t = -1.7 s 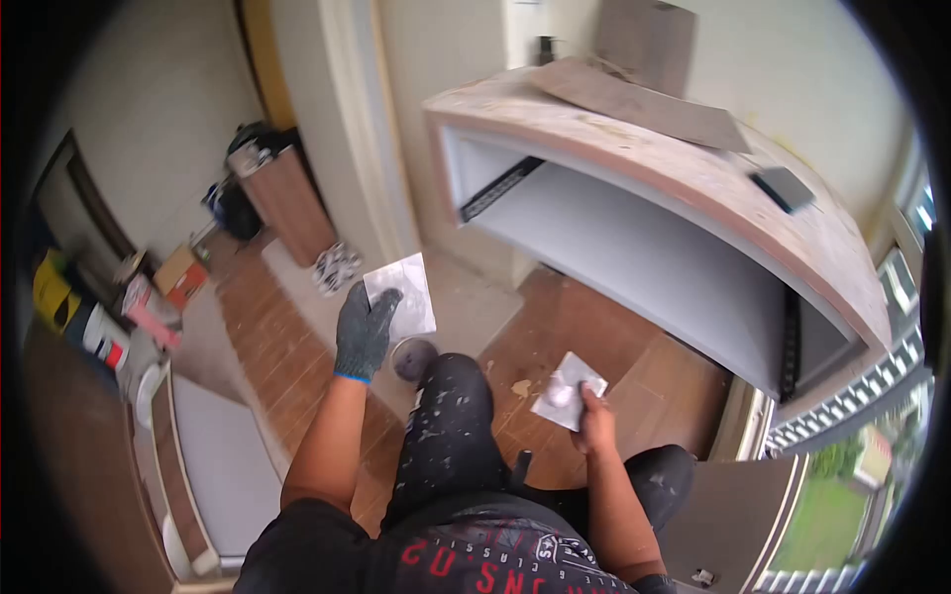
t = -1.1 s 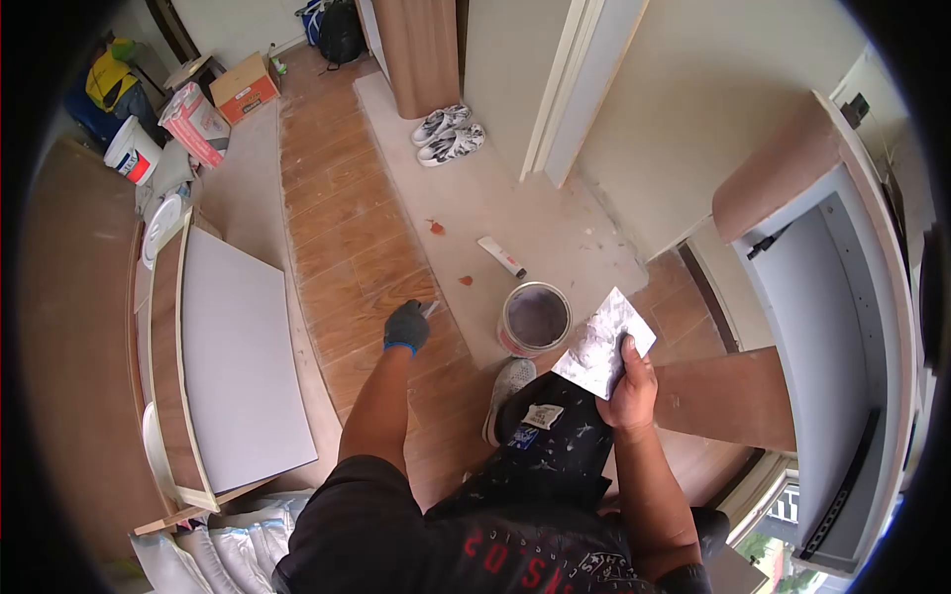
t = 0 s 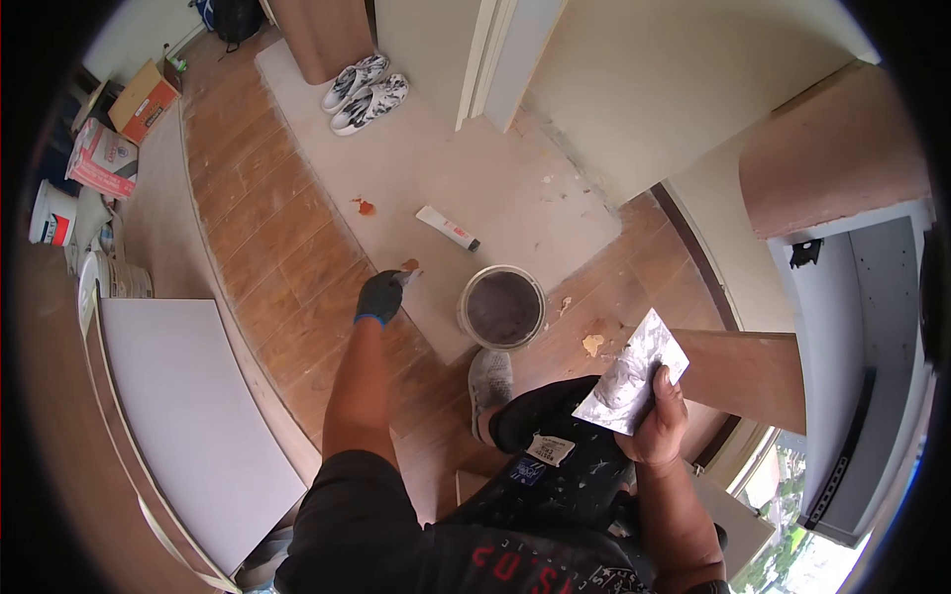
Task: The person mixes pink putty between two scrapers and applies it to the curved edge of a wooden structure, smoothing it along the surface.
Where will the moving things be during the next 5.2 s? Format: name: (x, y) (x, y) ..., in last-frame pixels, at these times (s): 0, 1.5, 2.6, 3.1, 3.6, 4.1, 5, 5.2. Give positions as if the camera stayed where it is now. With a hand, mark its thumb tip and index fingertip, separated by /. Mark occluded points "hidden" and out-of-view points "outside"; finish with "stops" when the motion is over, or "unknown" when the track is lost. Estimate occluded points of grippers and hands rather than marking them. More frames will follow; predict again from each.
metal scraper blade: (404, 278) (408, 290) (408, 286) (426, 305) (706, 486) (763, 515) (763, 502) (772, 510)
metal scraper blade with putty: (635, 374) (642, 376) (641, 377) (640, 381) (723, 486) (768, 500) (767, 500) (753, 483)
left hand: (397, 287)/(402, 276) (404, 295)/(409, 282) (416, 299)/(422, 295) (414, 318)/(424, 299) (665, 506)/(705, 502) (732, 537)/(759, 523) (740, 520)/(758, 506) (754, 524)/(774, 513)
right hand: (668, 367)/(642, 341) (676, 368)/(649, 345) (676, 365)/(645, 351) (673, 376)/(642, 350) (748, 484)/(734, 457) (772, 511)/(775, 489) (775, 509)/(767, 488) (767, 486)/(762, 471)

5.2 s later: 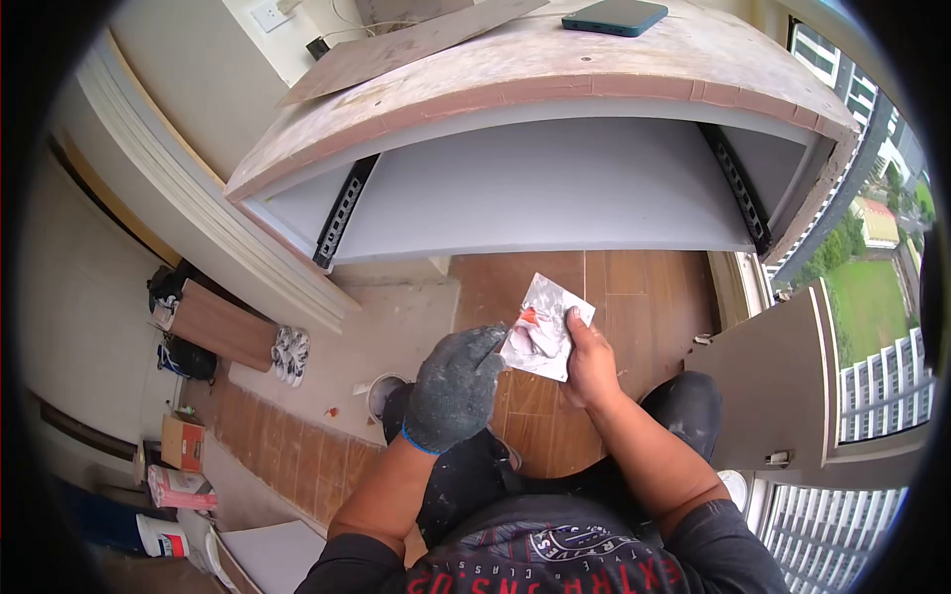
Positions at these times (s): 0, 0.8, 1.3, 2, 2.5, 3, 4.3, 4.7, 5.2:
metal scraper blade: (498, 339) (527, 364) (469, 344) (489, 342) (520, 344) (530, 345) (481, 357) (522, 365) (465, 361)
metal scraper blade with putty: (547, 327) (570, 317) (536, 350) (546, 328) (556, 327) (558, 328) (562, 320) (557, 325) (526, 365)
left hand: (498, 367)/(502, 338) (524, 400)/(545, 369) (457, 326)/(454, 299) (480, 367)/(472, 345) (515, 385)/(525, 354) (519, 383)/(525, 352) (477, 384)/(488, 358) (520, 403)/(539, 372) (456, 336)/(458, 315)
right hand: (575, 309)/(547, 309) (589, 312)/(568, 314) (555, 319)/(530, 328) (575, 311)/(551, 311) (586, 324)/(560, 325) (579, 324)/(560, 340) (598, 301)/(566, 302) (584, 318)/(560, 337) (548, 327)/(520, 339)

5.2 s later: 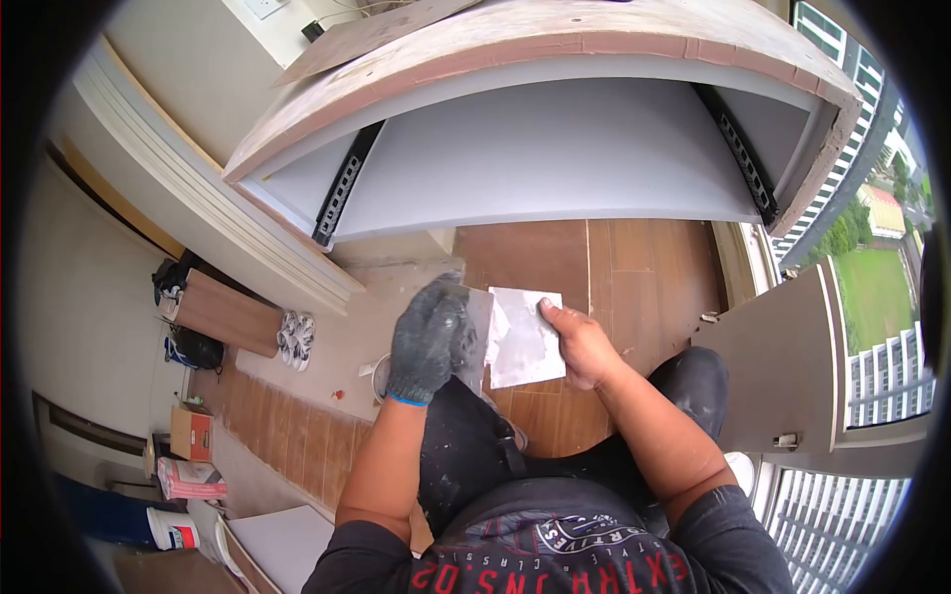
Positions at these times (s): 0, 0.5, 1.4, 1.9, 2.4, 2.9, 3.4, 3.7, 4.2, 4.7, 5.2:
metal scraper blade: (464, 333) (444, 314) (525, 318) (521, 313) (529, 313) (506, 325) (516, 334) (457, 308) (458, 322) (534, 316) (521, 312)
metal scraper blade with putty: (526, 337) (543, 307) (560, 301) (559, 296) (558, 301) (556, 305) (554, 303) (545, 315) (549, 305) (565, 296) (567, 292)
left hand: (453, 306)/(456, 286) (450, 316)/(440, 305) (511, 352)/(514, 323) (521, 348)/(523, 321) (518, 347)/(522, 319) (499, 355)/(508, 333) (516, 373)/(535, 342) (444, 300)/(443, 275) (462, 320)/(457, 309) (515, 361)/(520, 332) (522, 349)/(522, 324)
right hand: (548, 298)/(521, 311) (571, 287)/(541, 290) (584, 291)/(565, 311) (583, 290)/(567, 312) (579, 290)/(563, 308) (587, 283)/(555, 283) (579, 295)/(553, 306) (565, 290)/(539, 302) (580, 281)/(547, 286) (585, 292)/(562, 298) (589, 292)/(569, 308)

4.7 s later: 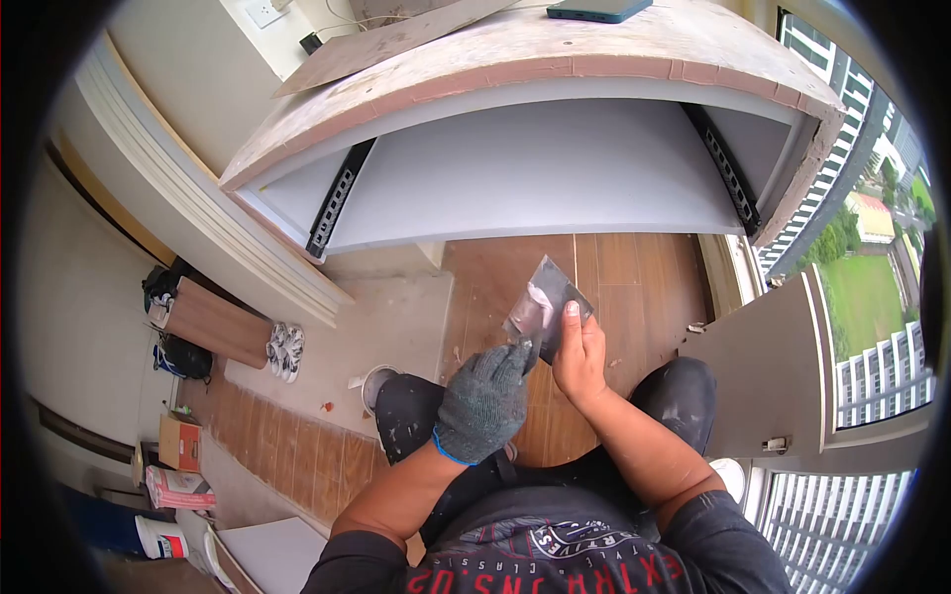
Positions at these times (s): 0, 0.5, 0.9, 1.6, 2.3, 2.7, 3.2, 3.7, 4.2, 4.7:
metal scraper blade: (525, 327) (512, 323) (508, 319) (506, 331) (510, 335) (463, 335) (451, 344) (481, 325) (523, 326) (536, 321)
metal scraper blade with putty: (554, 307) (556, 303) (552, 303) (547, 315) (543, 315) (519, 357) (544, 317) (550, 310) (555, 313) (560, 310)
left hand: (505, 371)/(511, 342) (512, 359)/(513, 335) (512, 353)/(516, 326) (496, 360)/(503, 342) (500, 365)/(515, 336) (451, 319)/(453, 306) (453, 339)/(442, 323) (482, 368)/(486, 338) (516, 365)/(516, 331) (525, 360)/(527, 329)
right hand: (573, 303)/(551, 310) (577, 303)/(558, 319) (575, 304)/(561, 323) (575, 294)/(544, 297) (564, 313)/(539, 320) (536, 317)/(506, 328) (577, 290)/(538, 295) (580, 306)/(557, 303) (579, 315)/(558, 325) (579, 310)/(555, 313)

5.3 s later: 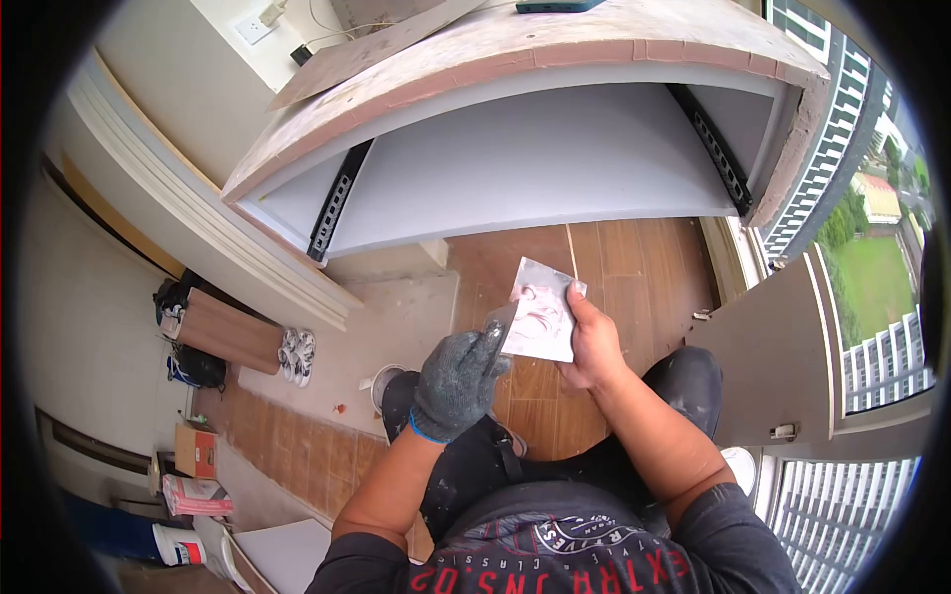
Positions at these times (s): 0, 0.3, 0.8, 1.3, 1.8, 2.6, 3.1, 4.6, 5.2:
metal scraper blade: (498, 328) (494, 319) (524, 311) (561, 322) (643, 290) (777, 182) (780, 139) (813, 167) (771, 181)
metal scraper blade with putty: (542, 310) (552, 293) (555, 299) (602, 303) (776, 319) (828, 273) (834, 271) (820, 262) (834, 269)
left hand: (495, 363)/(496, 333) (487, 366)/(488, 342) (516, 350)/(520, 324) (560, 359)/(573, 321) (634, 311)/(645, 282) (774, 193)/(764, 169) (792, 153)/(776, 128) (816, 173)/(805, 144) (777, 178)/(765, 153)
right hand: (575, 285)/(540, 287) (583, 287)/(559, 286) (584, 295)/(560, 305) (633, 283)/(602, 280) (804, 326)/(780, 299) (859, 291)/(842, 254) (860, 287)/(845, 252) (846, 272)/(823, 247) (859, 286)/(842, 252)

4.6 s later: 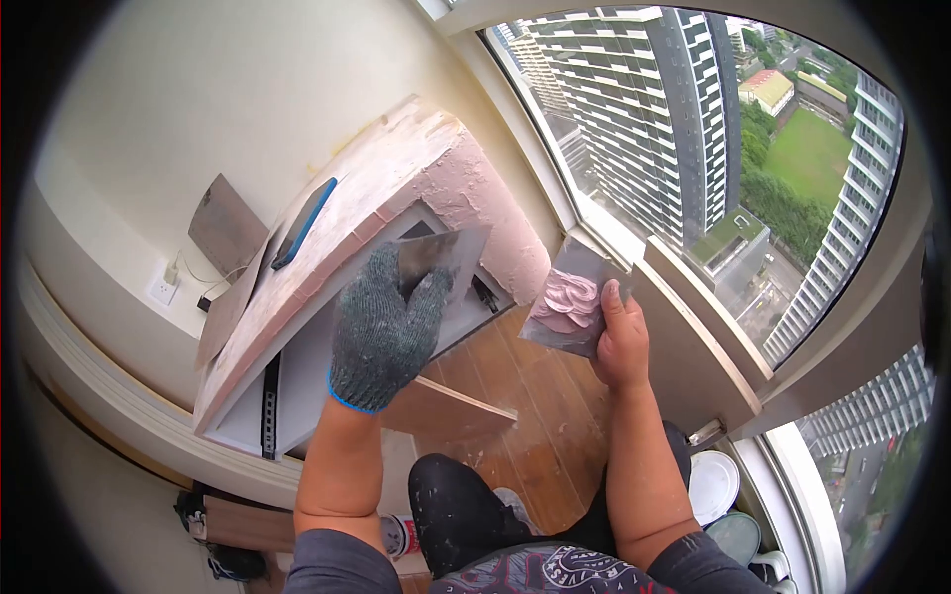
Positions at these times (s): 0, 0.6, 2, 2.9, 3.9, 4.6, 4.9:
metal scraper blade: (441, 267) (449, 291) (418, 280) (427, 275) (419, 249) (430, 257) (409, 280)
metal scraper blade with putty: (575, 298) (595, 292) (560, 321) (563, 318) (560, 316) stops
left hand: (438, 275)/(425, 254) (447, 287)/(435, 270) (415, 269)/(409, 247) (422, 288)/(415, 266) (419, 247)/(396, 233) (422, 264)/(414, 246) (411, 284)/(401, 264)
right hand: (614, 281)/(579, 277) (642, 279)/(601, 265) (595, 289)/(555, 289) (598, 298)/(564, 296) stops

